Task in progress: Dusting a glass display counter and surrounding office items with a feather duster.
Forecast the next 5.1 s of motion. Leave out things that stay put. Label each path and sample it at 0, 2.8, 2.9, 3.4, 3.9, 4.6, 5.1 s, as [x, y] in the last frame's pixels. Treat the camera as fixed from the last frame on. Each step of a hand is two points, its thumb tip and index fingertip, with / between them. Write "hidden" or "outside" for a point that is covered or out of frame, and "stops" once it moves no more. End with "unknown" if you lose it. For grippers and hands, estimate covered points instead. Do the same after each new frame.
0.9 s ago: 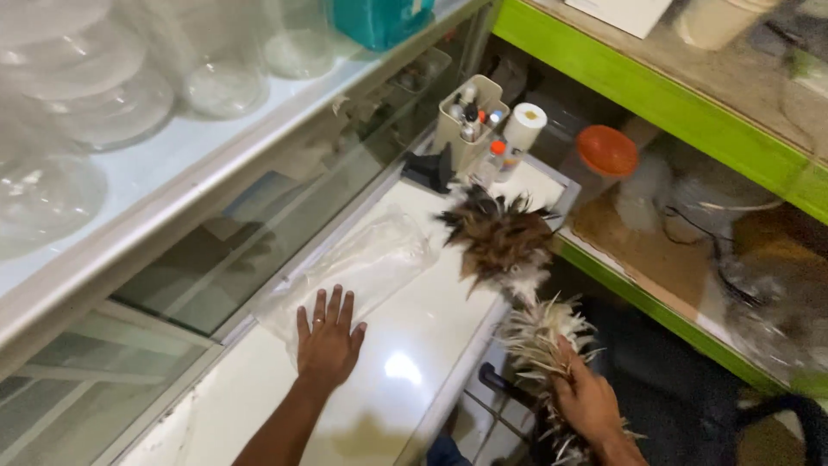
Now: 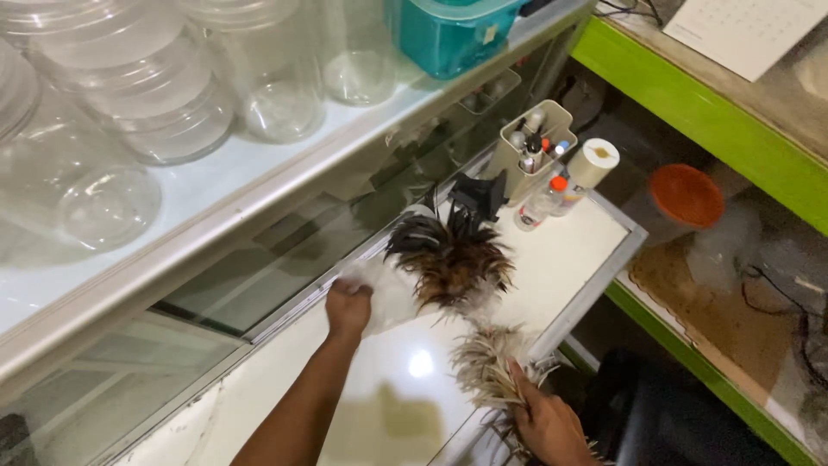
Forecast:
brown and white feather duster: [481, 330] [451, 369] [439, 379] [346, 434] [416, 427] [397, 443] [404, 441]
clear plastic bag: [386, 287] [445, 245] stops
left hand: [373, 288]/[356, 285] [332, 369]/[316, 337] [318, 377]/[302, 343] [201, 461]/[194, 456] outside/[164, 460] outside outside
right hand: [519, 411]/[512, 356] [514, 437]/[509, 400] [504, 435]/[499, 397] outside/[414, 451] outside outside outside

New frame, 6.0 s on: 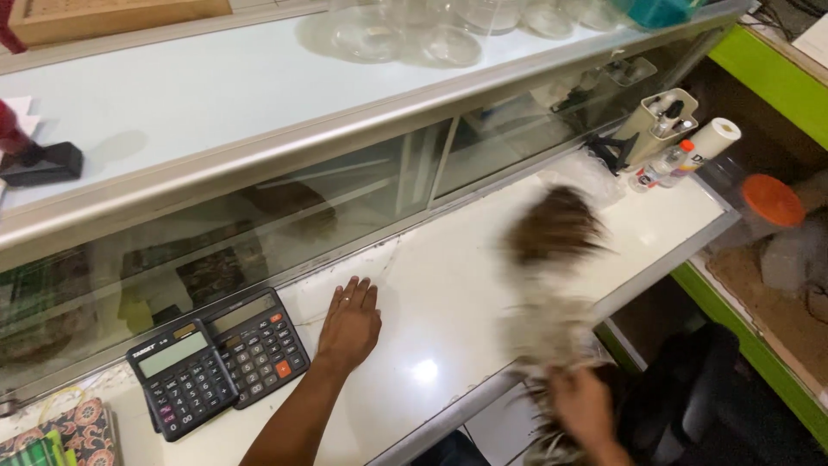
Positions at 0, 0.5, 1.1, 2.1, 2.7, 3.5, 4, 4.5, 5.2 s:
brown and white feather duster: [552, 308] [574, 314] [543, 322] [613, 333] [611, 317] [678, 353] [553, 283] [607, 198] [462, 190]
left hand: [377, 312]/[371, 289] [376, 296]/[370, 271] [389, 289]/[386, 263] [409, 303]/[402, 276] [413, 295]/[409, 277] [414, 282]/[408, 282] [441, 270]/[434, 266] [433, 277]/[423, 267] [328, 218]/[307, 174]
right hand: [551, 369]/[564, 374] [577, 371]/[590, 351] [568, 390]/[568, 361] [608, 388]/[625, 358] [611, 372]/[616, 349] [657, 373]/[663, 383] [577, 334]/[582, 306] [600, 265]/[635, 235] [490, 249]/[496, 226]

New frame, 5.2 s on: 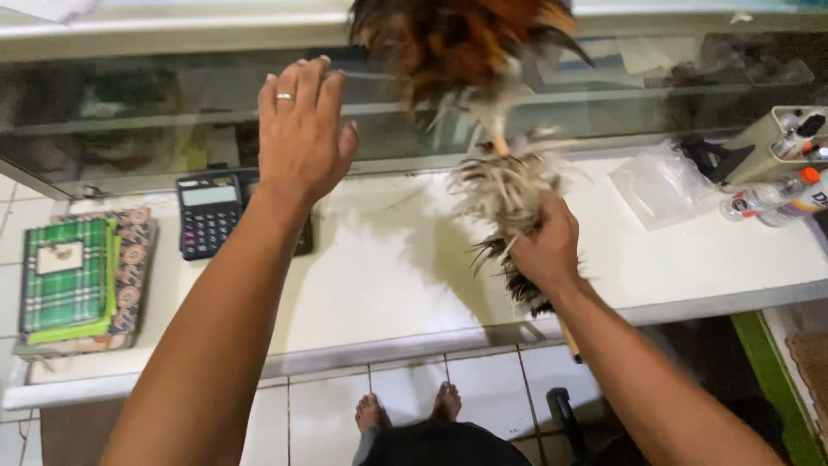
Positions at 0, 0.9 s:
brown and white feather duster: [498, 149] outside
left hand: [350, 126]/[339, 76] [282, 67]/[270, 31]
right hand: [505, 218]/[521, 198] [403, 77]/outside

